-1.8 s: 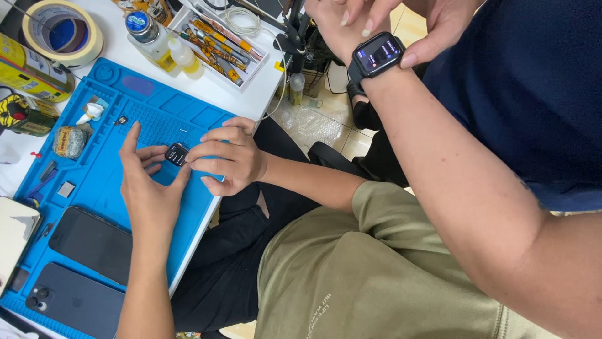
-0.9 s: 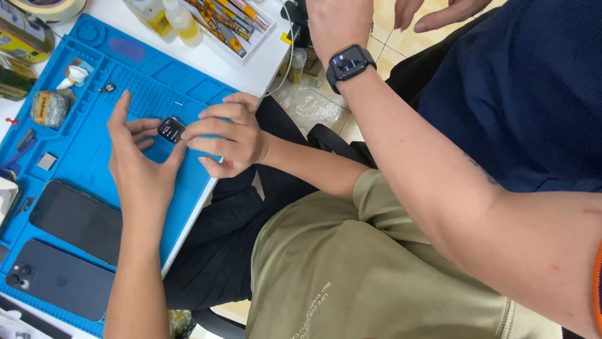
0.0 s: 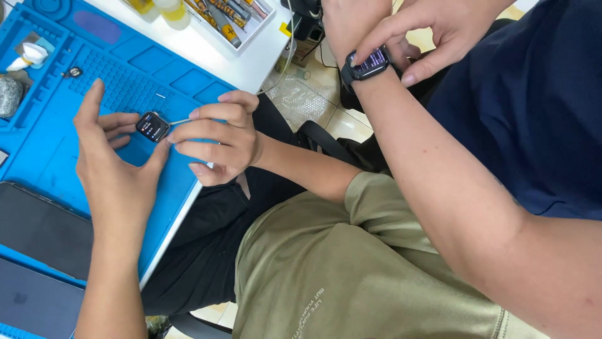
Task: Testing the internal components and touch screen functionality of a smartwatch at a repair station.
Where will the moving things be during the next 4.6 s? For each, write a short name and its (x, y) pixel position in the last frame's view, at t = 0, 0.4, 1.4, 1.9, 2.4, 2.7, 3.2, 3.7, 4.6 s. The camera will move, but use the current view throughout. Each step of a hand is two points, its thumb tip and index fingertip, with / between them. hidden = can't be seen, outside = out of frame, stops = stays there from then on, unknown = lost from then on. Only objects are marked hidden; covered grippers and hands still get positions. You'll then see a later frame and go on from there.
strapless smartwatch: (152, 126) (154, 124) (123, 137) (111, 140) (106, 136) (108, 133) stops
left hand: (171, 136)/(100, 86) (170, 137)/(101, 83) (144, 145)/(80, 122) (143, 141)/(62, 116) (140, 137)/(55, 106) (139, 136)/(59, 100) (135, 134)/(66, 97) stops
right hand: (193, 164)/(176, 143) (198, 161)/(181, 144) (163, 162)/(154, 142) (162, 147)/(159, 134) (139, 128)/(142, 112) (118, 141)/(125, 126) (124, 150)/(133, 133) stops

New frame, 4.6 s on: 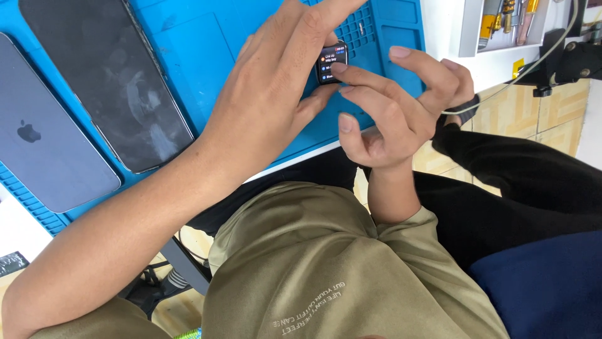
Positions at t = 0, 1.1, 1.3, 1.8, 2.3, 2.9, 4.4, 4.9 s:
right hand: (350, 116)/(349, 87) (363, 101)/(350, 82) (387, 100)/(378, 80) (388, 94)/(380, 74) (372, 102)/(360, 79) (383, 103)/(380, 80) (405, 71)/(384, 57) (406, 71)/(385, 58)

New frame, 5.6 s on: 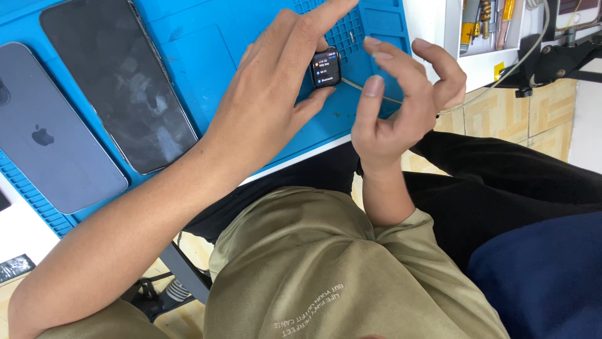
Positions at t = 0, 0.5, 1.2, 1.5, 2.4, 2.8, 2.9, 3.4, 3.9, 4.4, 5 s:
right hand: (382, 74)/(377, 52) (364, 77)/(350, 61) (374, 105)/(372, 88) (381, 105)/(376, 87) (370, 119)/(363, 94) (330, 122)/(336, 95) (331, 120)/(336, 93) (360, 117)/(362, 97) (349, 107)/(345, 99) (371, 103)/(368, 90) (357, 104)/(348, 91)

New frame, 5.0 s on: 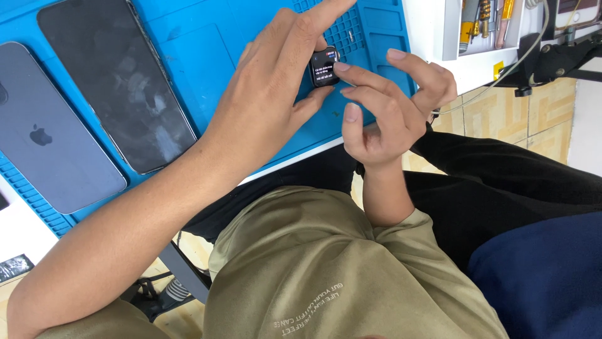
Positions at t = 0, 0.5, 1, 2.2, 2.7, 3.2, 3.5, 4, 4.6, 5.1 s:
strapless smartwatch: (325, 67) (324, 68) (325, 68) (328, 70) (354, 88) (355, 85) (351, 76) (342, 66) stops
left hand: (332, 85)/(344, 8) (331, 85)/(343, 8) (330, 84)/(343, 6) (337, 87)/(354, 9) (350, 105)/(379, 34) (349, 99)/(383, 30) (349, 93)/(380, 18) (346, 86)/(368, 7) (349, 92)/(371, 6) (346, 95)/(371, 11)
right hand: (356, 103)/(347, 90) (362, 113)/(353, 99) (371, 112)/(363, 99) (370, 97)/(362, 82) (424, 147)/(406, 127) (405, 124)/(389, 102) (374, 116)/(370, 112) (378, 130)/(369, 110) (370, 123)/(366, 104) (379, 131)/(374, 107)

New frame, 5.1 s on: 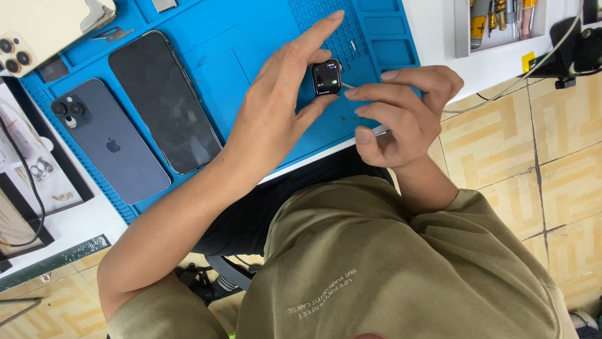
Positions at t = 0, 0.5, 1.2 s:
strapless smartwatch: (326, 77) (328, 87) (345, 111)
left hand: (338, 100)/(334, 29) (339, 104)/(336, 35) (351, 115)/(354, 67)
right hand: (357, 132)/(358, 110) (391, 152)/(382, 130) (355, 229)/(349, 221)

